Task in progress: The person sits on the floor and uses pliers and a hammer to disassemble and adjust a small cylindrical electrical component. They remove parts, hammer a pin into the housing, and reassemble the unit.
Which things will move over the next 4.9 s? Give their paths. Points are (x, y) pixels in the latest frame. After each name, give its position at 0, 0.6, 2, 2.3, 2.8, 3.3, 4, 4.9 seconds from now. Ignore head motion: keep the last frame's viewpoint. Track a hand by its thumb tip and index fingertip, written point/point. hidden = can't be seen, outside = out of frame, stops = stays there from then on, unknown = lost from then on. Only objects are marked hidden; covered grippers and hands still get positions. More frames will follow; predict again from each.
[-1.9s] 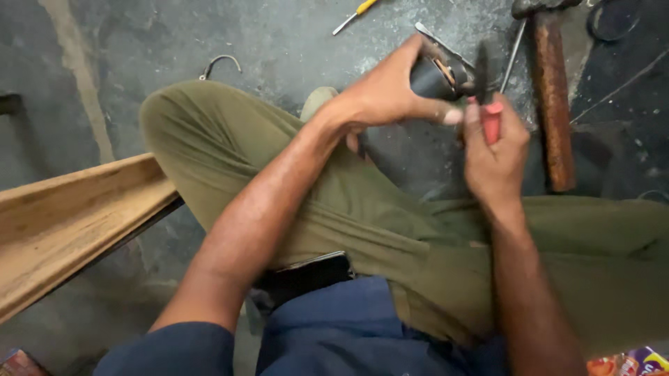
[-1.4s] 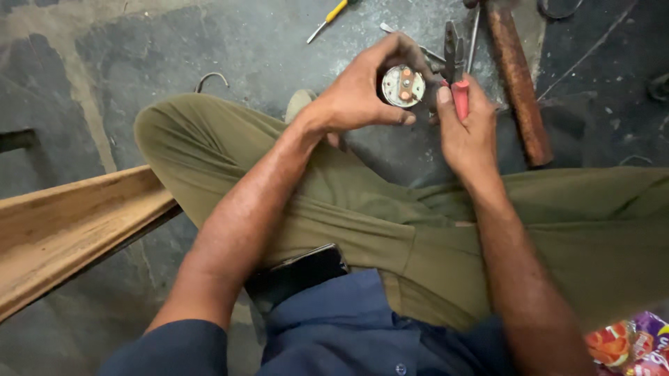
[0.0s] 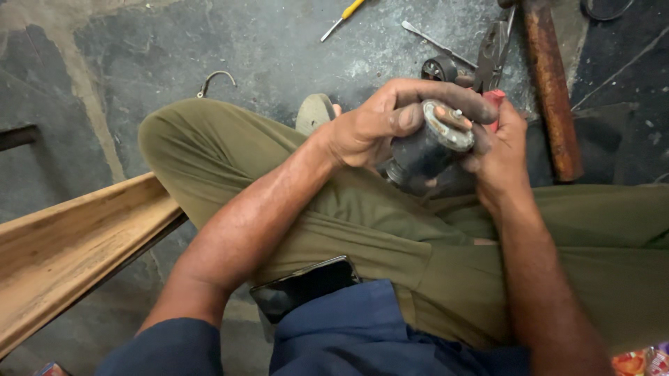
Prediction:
black cylindrical solenoid housing: (429, 144) (415, 96) (390, 61) (386, 63) (388, 68) (379, 76) (388, 81) hidden
red-handled pliers: (489, 92) (483, 90) (433, 155) stops
wooden-handled ball-peen hammer: (548, 78) (548, 78) (548, 78) (548, 78) (548, 78) (522, 75) (519, 75) (548, 116)
thin flat-tipped metal punch: (441, 46) (441, 46) (433, 55) (466, 57) (416, 2) (398, 24) (410, 39) (438, 52)
left hand: (412, 119)/(475, 106) (408, 32)/(468, 67) (391, 91)/(401, 32) (409, 71)/(412, 20) (410, 28)/(416, 16) (393, 47)/(395, 35) (399, 60)/(403, 49) (418, 69)/(432, 49)
right hand: (462, 109)/(465, 97) (472, 95)/(460, 100) (452, 78)/(464, 64) (468, 55)/(481, 51) (498, 54)/(537, 25) (477, 81)/(517, 61) (481, 80)/(515, 61) (511, 125)/(581, 58)

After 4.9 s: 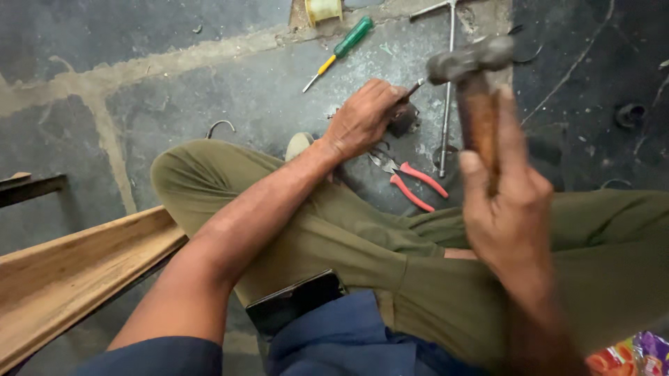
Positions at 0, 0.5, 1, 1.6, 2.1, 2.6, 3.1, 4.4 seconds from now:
black cylindrical solenoid housing: hidden hidden hidden (380, 101) (400, 82) (397, 62) (393, 45) (343, 46)
wooden-handled ball-peen hammer: (481, 136) (631, 249) (502, 72) (478, 113) stops
thin flat-tipped metal punch: (406, 95) (406, 97) (389, 72) (371, 46) (366, 18) (352, 26) outside (491, 102)
black round solenoid end cap: (402, 119) (402, 119) (402, 119) (405, 108) (442, 169) hidden hidden hidden
left hand: (395, 110)/(404, 93) (400, 111)/(408, 92) (385, 92)/(388, 80) (383, 63)/(379, 57) (383, 14)/(381, 23) (364, 5)/(362, 15) (395, 13)/(393, 12) (355, 70)/(331, 19)
right hand: (468, 149)/(512, 91) (568, 183)/outside (485, 83)/(531, 30) (395, 139)/(398, 92) (438, 180)/(440, 157) unknown

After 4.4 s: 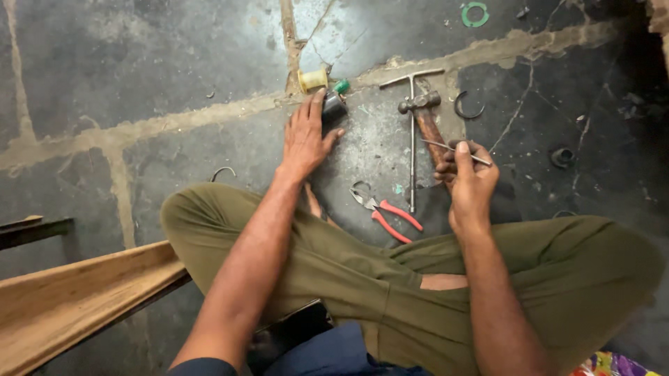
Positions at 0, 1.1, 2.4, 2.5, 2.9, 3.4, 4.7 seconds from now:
black cylindrical solenoid housing: (331, 109) (374, 173) (371, 182) (372, 183) hidden hidden (377, 173)
wooden-handled ball-peen hammer: (437, 148) (437, 148) (449, 144) (458, 146) (455, 198) (473, 200) (489, 225)
thin flat-tipped metal punch: (460, 153) (396, 165) (382, 152) (384, 157) (396, 166) (403, 167) (371, 151)
left hand: (342, 128)/(321, 88) (376, 182)/(382, 162) (376, 169)/(381, 160) (376, 171)/(382, 162) (384, 176)/(398, 164) (390, 177)/(401, 166) (380, 159)/(382, 155)
right hand: (463, 146)/(453, 146) (392, 155)/(398, 160) (443, 137)/(442, 143) (450, 137)/(446, 141) (446, 230)/(479, 178) (470, 235)/(497, 190) (479, 248)/(511, 209)

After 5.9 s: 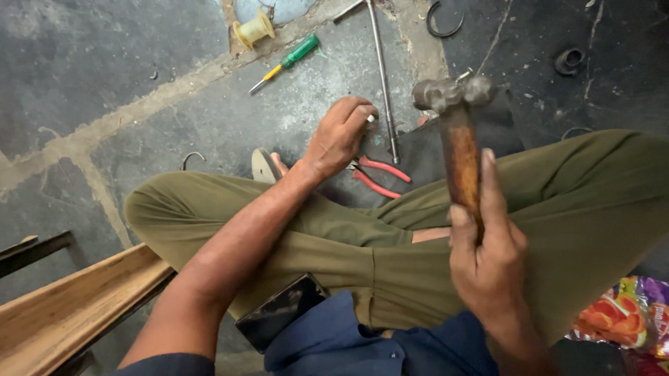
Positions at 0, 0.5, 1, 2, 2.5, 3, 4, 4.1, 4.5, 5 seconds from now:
wooden-handled ball-peen hammer: (463, 169) (454, 164) (455, 153) (460, 164) (457, 165) (459, 173) (457, 159) (537, 179) (434, 168) (481, 166)
thin flat-tipped metal punch: (369, 120) (384, 114) (367, 94) (380, 116) (386, 108) (375, 104) (397, 107) (396, 107) (383, 104) (367, 101)
left hand: (365, 126)/(373, 112) (381, 123)/(384, 109) (373, 112)/(374, 101) (370, 125)/(381, 110) (377, 120)/(381, 109) (378, 118)/(386, 107) (379, 124)/(395, 106) (382, 124)/(396, 106) (381, 125)/(391, 106) (374, 116)/(379, 109)
right hand: (460, 209)/(490, 158) (460, 205)/(487, 152) (457, 187)/(479, 140) (460, 199)/(488, 152) (461, 202)/(483, 146) (464, 205)/(488, 156) (469, 199)/(497, 144) (493, 214)/(536, 158) (442, 200)/(457, 154) (474, 184)/(496, 142)

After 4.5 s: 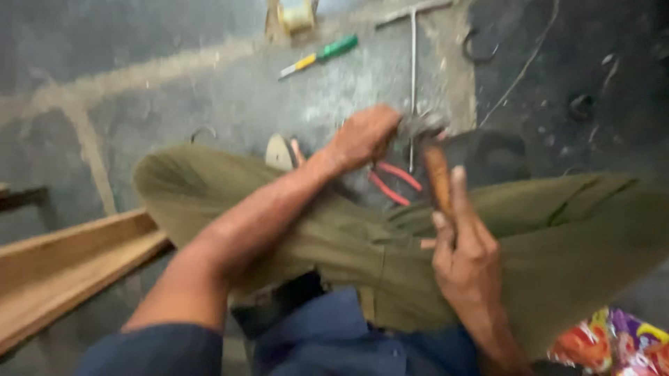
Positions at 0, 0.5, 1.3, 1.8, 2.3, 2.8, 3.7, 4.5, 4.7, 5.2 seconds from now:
black cylindrical solenoid housing: hidden (376, 138) hidden hidden (378, 130) (375, 131) (371, 131) (349, 115) (346, 109) (344, 115)
wooden-handled ball-peen hammer: (439, 183) (480, 188) (472, 183) (587, 230) (486, 172) (470, 171) (524, 181) (444, 159) (443, 159) (436, 164)
thin flat-tipped metal punch: (394, 115) (380, 109) (396, 122) (403, 120) (375, 97) (385, 117) (370, 96) (344, 52) (332, 46) (332, 78)
left hand: (386, 134)/(400, 117) (384, 124)/(390, 119) (380, 136)/(395, 122) (385, 134)/(402, 120) (384, 112)/(390, 108) (383, 130)/(390, 118) (378, 113)/(384, 110) (352, 67)/(348, 66) (344, 60)/(342, 61) (344, 89)/(354, 77)
right hand: (441, 214)/(463, 173) (473, 204)/(496, 168) (463, 218)/(495, 172) (490, 237)/(542, 198) (477, 202)/(512, 161) (463, 200)/(492, 162) (499, 213)/(544, 168) (448, 151)/(448, 125) (446, 151)/(447, 124) (440, 157)/(435, 132)

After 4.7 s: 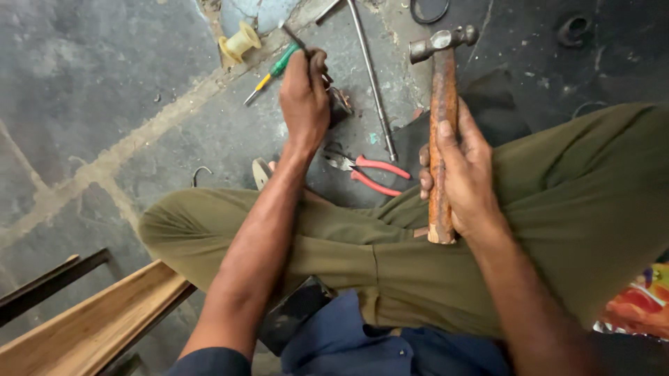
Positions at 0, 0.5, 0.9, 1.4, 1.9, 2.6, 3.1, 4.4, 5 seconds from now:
black cylindrical solenoid housing: (337, 106) (336, 112) (339, 114) (356, 107) (355, 104) (353, 100) (353, 101) hidden (364, 100)
wooden-handled ball-peen hammer: (443, 131) (435, 139) (433, 141) (440, 122) (431, 109) (441, 102) (438, 107) (475, 122) (414, 108)
thin flat-tipped metal punch: (304, 49) (312, 80) (318, 84) (349, 78) (378, 70) (335, 69) (341, 76) (367, 78) (365, 74)
left hand: (319, 59)/(319, 59) (327, 88)/(334, 72) (333, 90)/(340, 77) (360, 90)/(354, 88) (377, 84)/(374, 78) (354, 78)/(353, 73) (355, 84)/(354, 79) (365, 92)/(363, 84) (365, 87)/(364, 80)
right hand: (441, 123)/(440, 92) (434, 132)/(428, 104) (434, 131)/(422, 109) (432, 147)/(457, 95) (438, 148)/(452, 75) (439, 141)/(465, 79) (436, 144)/(460, 85) (452, 164)/(494, 96) (424, 148)/(437, 87)

